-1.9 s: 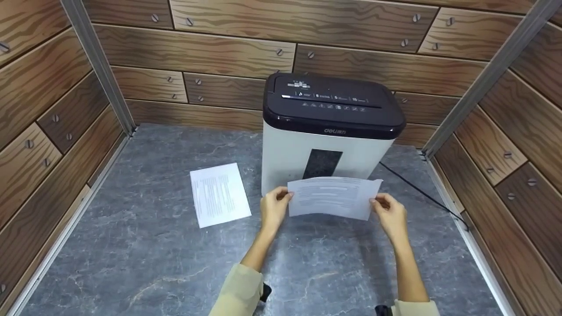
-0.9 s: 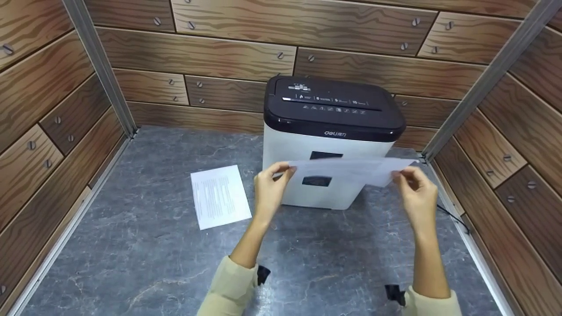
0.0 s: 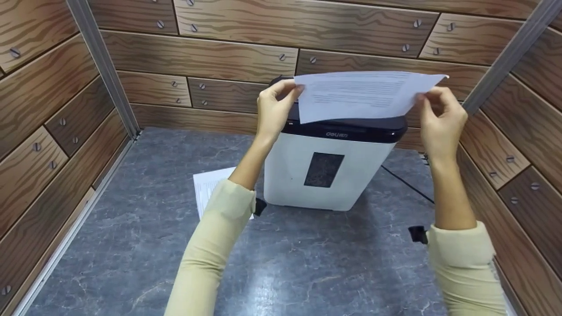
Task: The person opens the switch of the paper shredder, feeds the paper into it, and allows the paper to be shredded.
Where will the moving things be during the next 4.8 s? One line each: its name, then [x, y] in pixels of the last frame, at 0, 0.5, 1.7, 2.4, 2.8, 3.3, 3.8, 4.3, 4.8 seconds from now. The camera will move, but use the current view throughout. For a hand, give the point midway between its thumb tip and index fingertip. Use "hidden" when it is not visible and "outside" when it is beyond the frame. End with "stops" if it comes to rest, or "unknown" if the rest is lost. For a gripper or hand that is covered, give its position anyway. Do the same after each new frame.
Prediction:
printed white paper sheet: [360, 96] [365, 85] [340, 93] [341, 95] [342, 99] [342, 99] [342, 99] hidden hidden
left hand: [311, 94] [312, 92] [294, 104] [299, 105] [304, 119] stops
right hand: [423, 102] [423, 96] [391, 107] [391, 115] [387, 126] [383, 130] stops

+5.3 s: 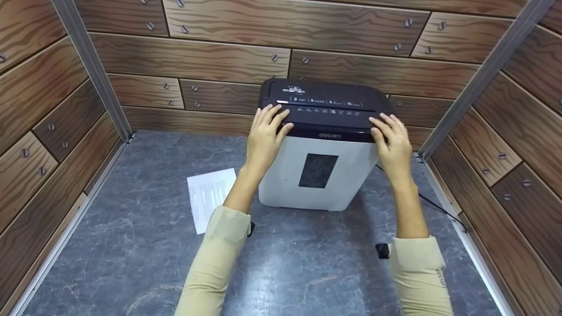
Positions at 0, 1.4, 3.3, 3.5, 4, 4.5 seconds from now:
printed white paper sheet: [212, 197] [212, 197] [245, 235] [251, 236] stops

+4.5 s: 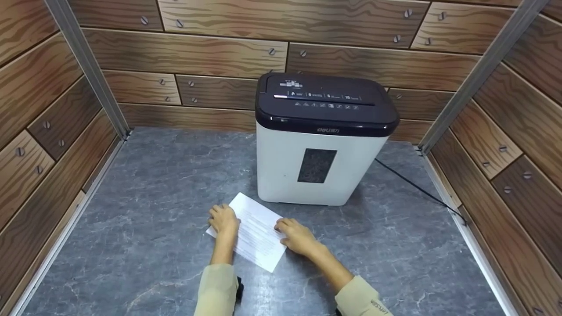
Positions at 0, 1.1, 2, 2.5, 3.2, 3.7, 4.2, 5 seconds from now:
printed white paper sheet: [251, 232] [257, 232] [282, 219] [292, 221] [304, 199] [328, 154] [346, 101] [338, 94]
left hand: [241, 216] [246, 216] [261, 209] [264, 212] [271, 196] [279, 154] [291, 102] [292, 97]
right hand: [287, 236] [292, 227] [325, 214] [338, 212] [355, 194] [391, 157] [423, 106] [400, 101]

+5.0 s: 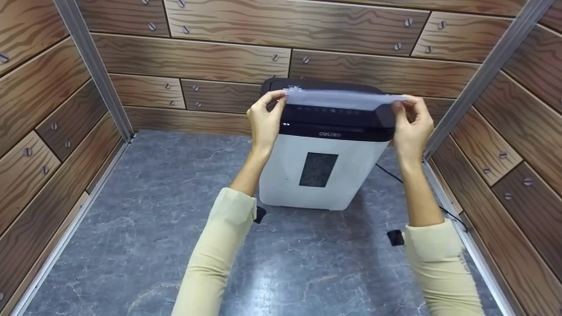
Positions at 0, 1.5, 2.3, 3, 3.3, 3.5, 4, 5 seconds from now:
right hand: [401, 107] [381, 129] stops

